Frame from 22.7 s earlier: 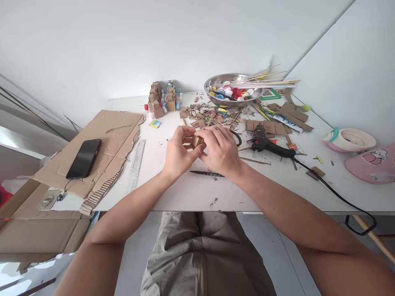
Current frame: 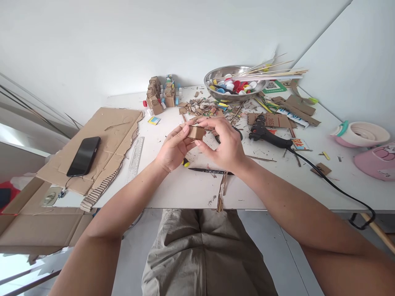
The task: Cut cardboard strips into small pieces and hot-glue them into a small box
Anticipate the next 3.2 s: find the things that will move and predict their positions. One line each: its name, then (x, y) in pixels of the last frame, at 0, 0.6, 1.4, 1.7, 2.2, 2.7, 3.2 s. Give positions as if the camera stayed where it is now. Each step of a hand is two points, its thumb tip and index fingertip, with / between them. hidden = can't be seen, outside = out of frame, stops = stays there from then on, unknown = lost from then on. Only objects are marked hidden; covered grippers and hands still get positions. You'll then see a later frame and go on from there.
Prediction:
small cardboard box: (197, 132) (195, 128) (188, 126) (167, 112) (186, 122) (186, 122) (182, 119)
left hand: (194, 123)/(192, 123) (204, 138)/(187, 125) (188, 124)/(178, 121) (172, 114)/(161, 108) (186, 128)/(184, 119) (185, 127)/(186, 118) (182, 127)/(176, 116)
right hand: (192, 139)/(192, 128) (194, 132)/(193, 125) (189, 137)/(194, 144) (221, 98)/(227, 116) (204, 111)/(218, 124) unknown

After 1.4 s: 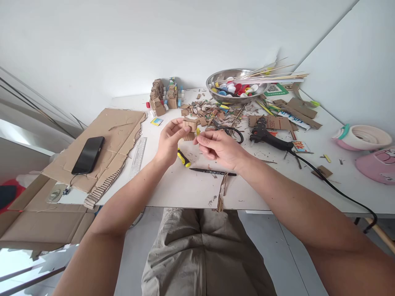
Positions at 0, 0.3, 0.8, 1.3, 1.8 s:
small cardboard box: (189, 127) (170, 113) (188, 123) (188, 123) (184, 120)
left hand: (190, 125)/(180, 122) (174, 115)/(164, 109) (188, 128)/(186, 120) (187, 128)/(188, 119) (183, 128)/(179, 117)
right hand: (191, 137)/(196, 145) (222, 100)/(229, 118) (206, 112)/(220, 126) unknown

